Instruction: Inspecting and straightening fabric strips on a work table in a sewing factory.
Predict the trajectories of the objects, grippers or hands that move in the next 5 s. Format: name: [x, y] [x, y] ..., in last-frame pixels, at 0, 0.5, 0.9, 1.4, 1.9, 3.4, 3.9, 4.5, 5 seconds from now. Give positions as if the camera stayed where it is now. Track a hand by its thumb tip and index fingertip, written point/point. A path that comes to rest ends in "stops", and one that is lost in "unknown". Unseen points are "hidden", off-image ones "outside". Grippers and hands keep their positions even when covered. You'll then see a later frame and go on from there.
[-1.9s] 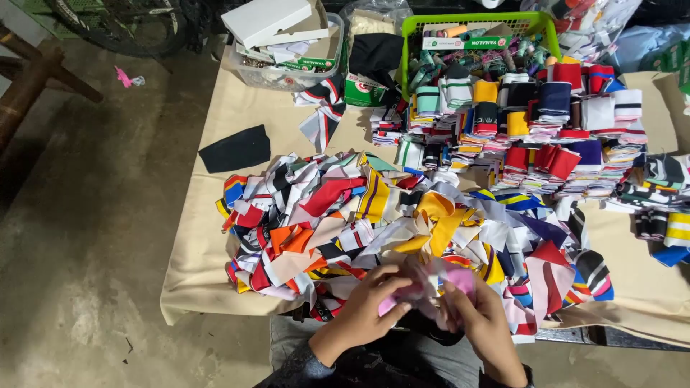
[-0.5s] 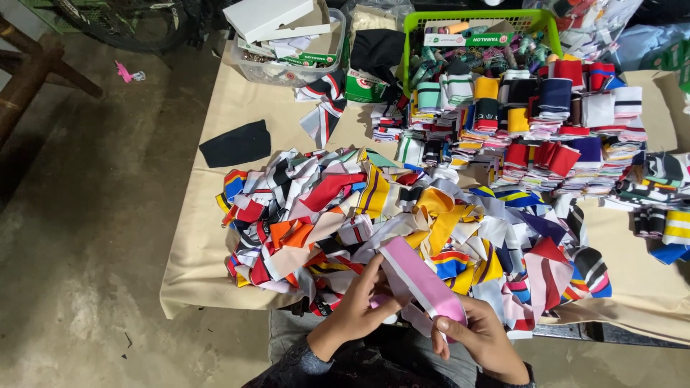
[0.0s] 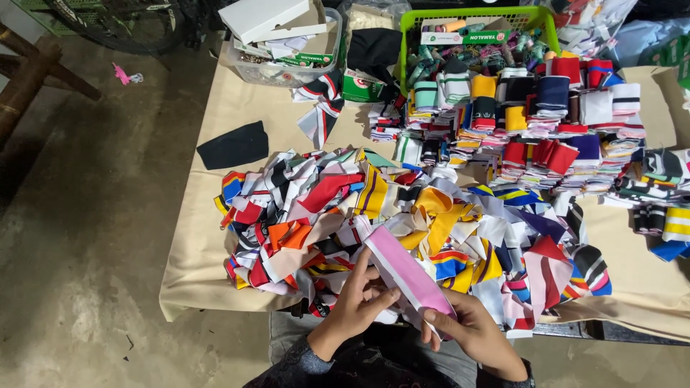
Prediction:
pink and white fabric strip: [409, 274] [396, 269] [391, 271] [391, 272] [399, 287] [398, 299] [395, 281] [397, 304] [399, 291]
left hand: [395, 292]/[373, 240] [392, 291]/[373, 240] [391, 290]/[373, 239] [373, 273]/[351, 226] [382, 272]/[362, 241] [400, 296]/[403, 282] [368, 259]/[375, 259] [382, 287]/[386, 285] [399, 305]/[403, 275]
right hand: [423, 316]/[418, 326] [419, 297]/[404, 291] [408, 310]/[398, 317] [419, 310]/[413, 316] [409, 316]/[397, 300] [407, 307]/[395, 300] [424, 295]/[421, 288] [417, 302]/[415, 292] [401, 301]/[398, 289]

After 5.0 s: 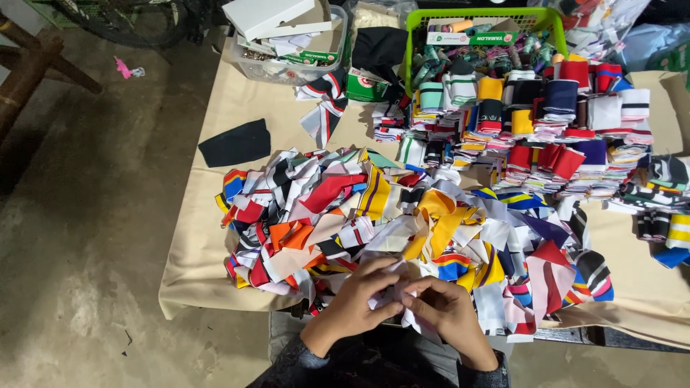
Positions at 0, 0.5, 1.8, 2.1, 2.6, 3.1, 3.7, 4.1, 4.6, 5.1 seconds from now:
pink and white fabric strip: [402, 293] [390, 293] [390, 295] [391, 294] [390, 295] [386, 294] [389, 294] [397, 288] [396, 280] [393, 301]
left hand: [402, 308]/[406, 278] [371, 268]/[375, 266] [386, 288]/[387, 285] [378, 288]/[379, 287] [385, 290]/[382, 287] [376, 275]/[386, 276] [378, 270]/[388, 254] [399, 283]/[401, 275] [374, 272]/[377, 265] [397, 293]/[391, 298]
right hand: [403, 304]/[401, 292] [424, 292]/[420, 288] [419, 290]/[419, 274] [415, 290]/[414, 274] [414, 288]/[413, 271] [412, 290]/[408, 278] [422, 286]/[416, 280] [392, 301]/[397, 285] [432, 278]/[435, 266] [411, 289]/[409, 281]

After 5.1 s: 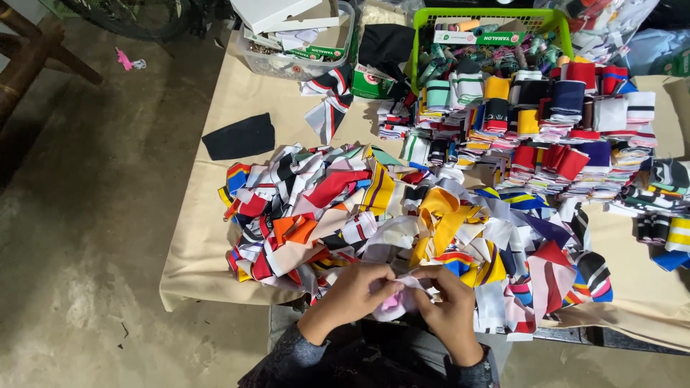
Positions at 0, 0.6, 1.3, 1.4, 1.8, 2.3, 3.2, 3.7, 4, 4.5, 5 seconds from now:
pink and white fabric strip: [397, 296] [397, 285] [414, 274] [415, 273] [405, 266] [408, 286] [400, 266] [401, 274] [411, 268] [445, 261] [411, 294]
left hand: [401, 288]/[395, 293] [398, 303]/[382, 301] [356, 278]/[359, 268] [356, 285]/[354, 273] [334, 263]/[335, 249] [399, 292]/[399, 290] [391, 260]/[398, 249] [397, 269]/[398, 261] [404, 262]/[404, 260] [398, 269]/[402, 266] [421, 303]/[421, 289]
right hand: [415, 285]/[413, 276] [403, 290]/[406, 278] [489, 275]/[491, 256] [488, 275]/[495, 254] [463, 280]/[460, 269] [409, 294]/[411, 277] [420, 265]/[417, 259] [397, 264]/[395, 257] [414, 277]/[416, 265] [504, 251]/[508, 271] [423, 294]/[418, 292]

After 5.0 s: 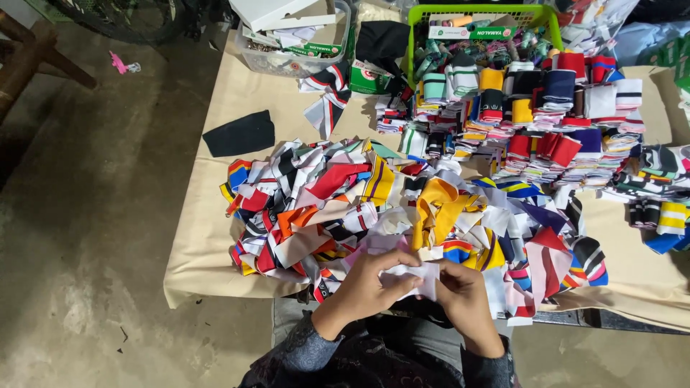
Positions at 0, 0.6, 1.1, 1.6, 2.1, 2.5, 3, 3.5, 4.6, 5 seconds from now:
pink and white fabric strip: [411, 276] [403, 277] [440, 275] [432, 270] [399, 256] [386, 253] [407, 258] [412, 263] [403, 255] [396, 252]
left hand: [420, 282]/[420, 270] [422, 294]/[411, 273] [384, 283]/[383, 274] [344, 272]/[341, 273] [319, 261]/[329, 259] [286, 236]/[287, 231] [312, 241]/[306, 251] [338, 247]/[338, 236] [304, 242]/[301, 237] [285, 235]/[296, 215]
right hand: [422, 277]/[418, 276] [416, 293]/[406, 291] [527, 273]/[519, 269] [537, 278]/[524, 274] [495, 242]/[482, 254] [483, 257]/[475, 264] [503, 267]/[496, 270] [501, 271]/[493, 272] [510, 264]/[503, 266] [504, 265]/[499, 266]

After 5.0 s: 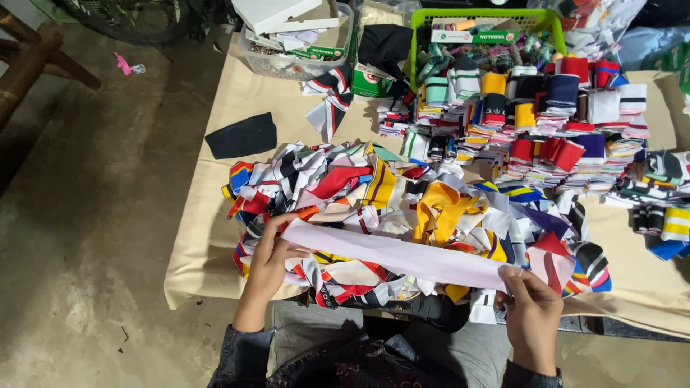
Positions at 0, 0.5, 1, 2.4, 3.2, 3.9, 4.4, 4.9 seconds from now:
left hand: [285, 237]/[297, 217] [292, 238]/[293, 226] [310, 242]/[316, 228] [307, 236]/[309, 225] [328, 248]/[329, 230] [286, 233]/[289, 217] [289, 237]/[295, 229] [289, 232]/[298, 225]
right hand: [506, 269]/[500, 271] [502, 269]/[498, 267] [498, 268]/[492, 267] [491, 266]/[486, 268] [467, 273]/[462, 263] [508, 286]/[514, 257] [501, 273]/[494, 267] [481, 270]/[473, 268]

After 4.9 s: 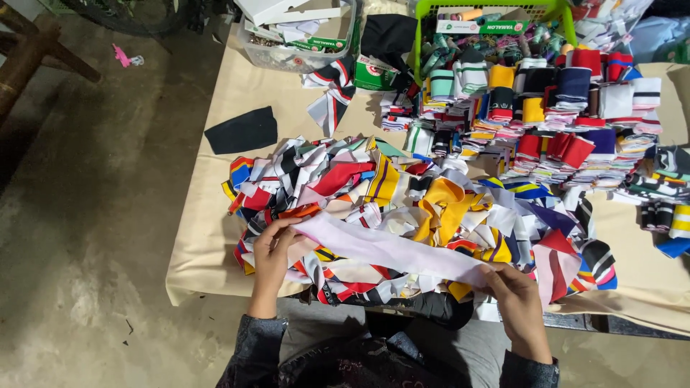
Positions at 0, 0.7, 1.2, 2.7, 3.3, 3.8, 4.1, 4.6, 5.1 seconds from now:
pink and white fabric strip: [390, 250] [396, 239] [424, 275] [362, 262] [352, 254] [352, 258] [356, 260] [403, 265] [401, 247]
left hand: [291, 229]/[300, 221] [301, 223]/[300, 213] [405, 291]/[414, 283] [330, 252]/[336, 231] [386, 281]/[386, 282] [389, 281]/[387, 282] [392, 289]/[396, 283] [399, 264]/[402, 263] [390, 245]/[392, 241]
right hand: [486, 268]/[477, 266] [493, 259]/[491, 256] [414, 309]/[405, 290] [412, 298]/[402, 296] [402, 302]/[410, 289] [401, 301]/[400, 295] [418, 294]/[413, 299] [416, 282]/[415, 269] [425, 242]/[423, 241]

